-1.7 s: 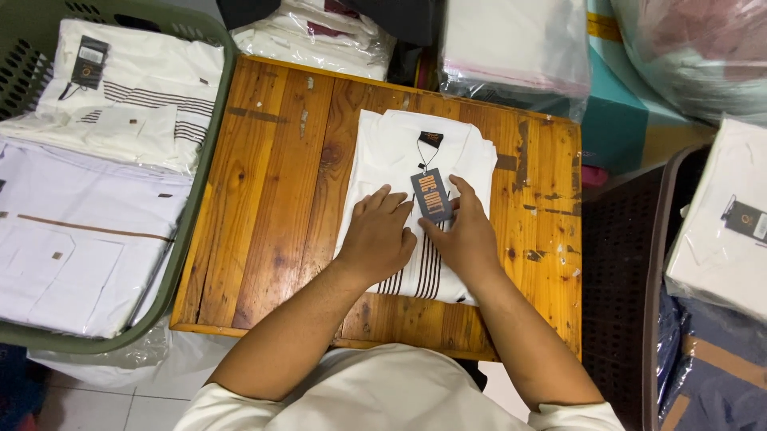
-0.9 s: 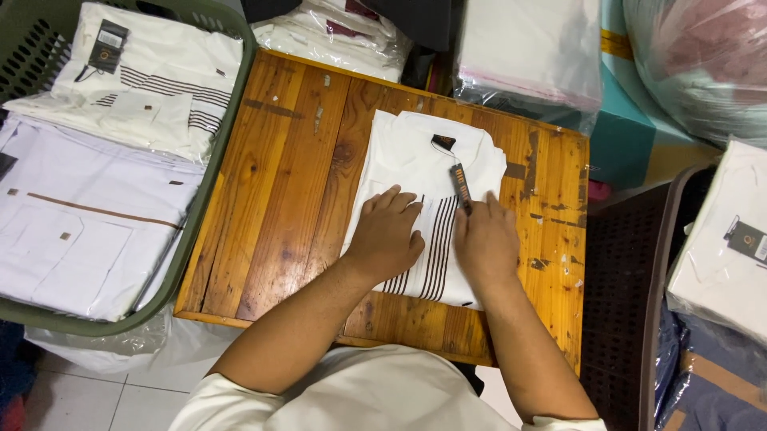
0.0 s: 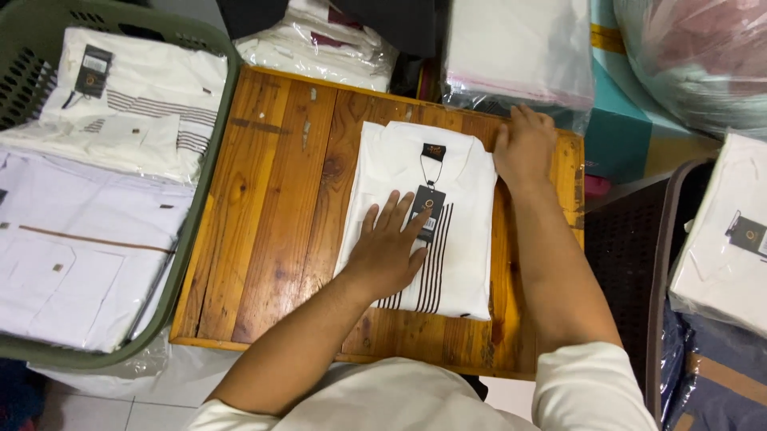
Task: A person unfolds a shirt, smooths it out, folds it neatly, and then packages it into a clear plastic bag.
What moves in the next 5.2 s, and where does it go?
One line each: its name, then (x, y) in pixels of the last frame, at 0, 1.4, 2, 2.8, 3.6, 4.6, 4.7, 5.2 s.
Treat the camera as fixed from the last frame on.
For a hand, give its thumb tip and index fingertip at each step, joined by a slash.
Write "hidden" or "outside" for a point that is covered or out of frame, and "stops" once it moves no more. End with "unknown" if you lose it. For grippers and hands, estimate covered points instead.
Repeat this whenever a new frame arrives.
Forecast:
clear plastic bag: hidden (522, 157) (518, 202) (546, 215) (479, 155) (482, 86) (464, 81) (438, 105)
left hand: (422, 249)/(426, 213) (442, 231)/(426, 173) (413, 242)/(429, 234) (465, 253)/(462, 239) (439, 219)/(421, 161) (372, 92)/(389, 85) (363, 87)/(380, 84) (371, 134)/(321, 105)
right hand: (505, 125)/(512, 110) (440, 206)/(441, 200) (520, 272)/(524, 267) (466, 218)/(458, 213) (483, 179)/(486, 169) (505, 157)/(510, 147) (504, 154)/(509, 146) (494, 188)/(508, 170)

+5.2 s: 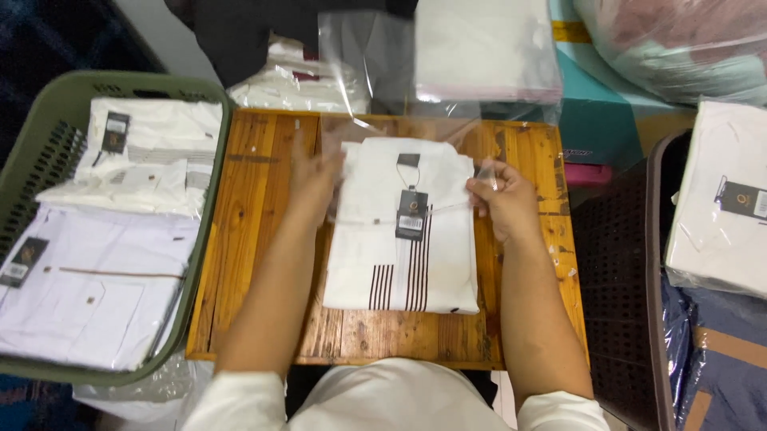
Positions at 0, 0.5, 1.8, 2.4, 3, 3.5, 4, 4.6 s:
white folded shirt with stripes and hang tag: (403, 225) (403, 225) (403, 225) (403, 225) (406, 233) (400, 240) (392, 240) (389, 266)
clear plastic bag: (404, 114) (404, 111) (399, 80) (395, 85) (415, 99) (464, 91) (488, 128) (439, 140)
left hand: (345, 149)/(302, 131) (393, 200)/(397, 193) (366, 125)/(341, 127) (346, 125)/(353, 128) (357, 143)/(367, 139) (401, 154)/(407, 143) (388, 161)/(407, 150) (359, 158)/(360, 145)
right hand: (471, 182)/(483, 164) (477, 161)/(496, 142) (466, 123)/(478, 116) (463, 157)/(480, 144) (446, 176)/(463, 170) (385, 186)/(427, 152) (405, 185)/(421, 161) (408, 218)/(404, 183)

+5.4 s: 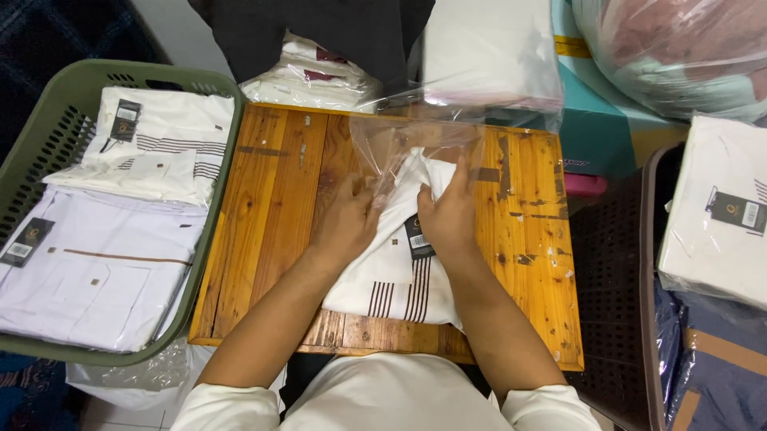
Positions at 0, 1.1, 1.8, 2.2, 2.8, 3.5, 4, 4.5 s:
white folded shirt with stripes and hang tag: (398, 242) (405, 238) (405, 238) (405, 238) (405, 238) (408, 257) (405, 275) (408, 280)
clear plastic bag: (419, 150) (422, 162) (415, 162) (415, 155) (412, 162) (411, 183) (411, 201) (408, 218)
left hand: (381, 202)/(380, 194) (359, 185)/(363, 162) (366, 178)/(333, 145) (365, 180)/(336, 151) (363, 190)/(350, 179) (359, 217)/(364, 202) (348, 251)/(355, 242) (340, 259)/(360, 252)
right hand: (427, 191)/(463, 158) (459, 210)/(490, 199) (476, 226)/(474, 222) (470, 231)/(470, 228) (471, 246)/(472, 235) (461, 214)/(468, 212) (460, 252)/(470, 233) (468, 275)/(466, 258)

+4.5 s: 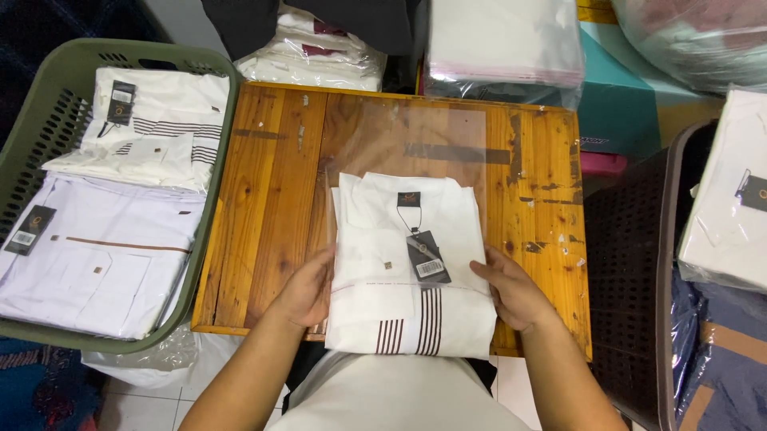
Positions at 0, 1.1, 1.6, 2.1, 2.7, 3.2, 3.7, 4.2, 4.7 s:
white folded shirt with stripes and hang tag: (410, 266) (409, 270) (412, 192) (410, 213) (407, 168) (404, 172) (404, 170) (406, 178) (406, 178)
clear plastic bag: (410, 201) (405, 233) (414, 178) (411, 197) (407, 167) (404, 175) (404, 173) (404, 183) (407, 180)
left hand: (339, 245)/(361, 237) (344, 290)/(373, 295) (341, 225)/(339, 206) (362, 290)/(334, 228) (370, 244)/(330, 205) (359, 224)/(338, 218) (343, 254)/(353, 230) (368, 261)/(359, 213) (428, 235)/(428, 204)
right hand: (472, 261)/(471, 242) (472, 309)/(464, 283) (474, 242)/(485, 216) (455, 307)/(487, 236) (456, 244)/(483, 213) (458, 259)/(460, 240) (469, 256)/(470, 239) (462, 272)/(472, 243) (464, 288)/(476, 293)

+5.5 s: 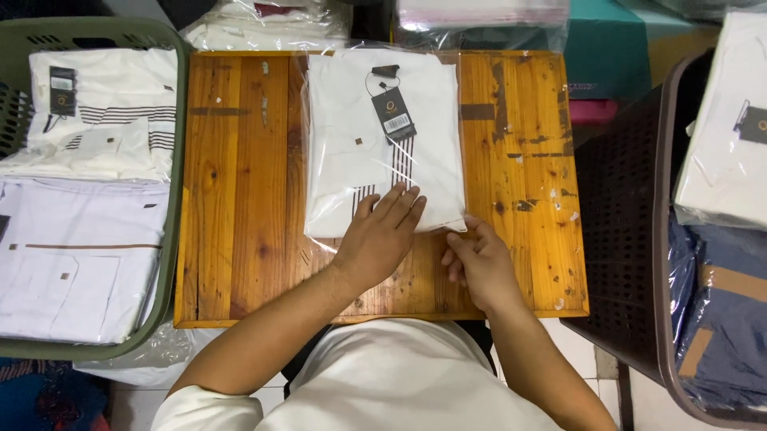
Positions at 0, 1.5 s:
left hand: (411, 229)/(423, 201) (340, 202)/(308, 173)
right hand: (453, 234)/(462, 219) (460, 225)/(463, 190)

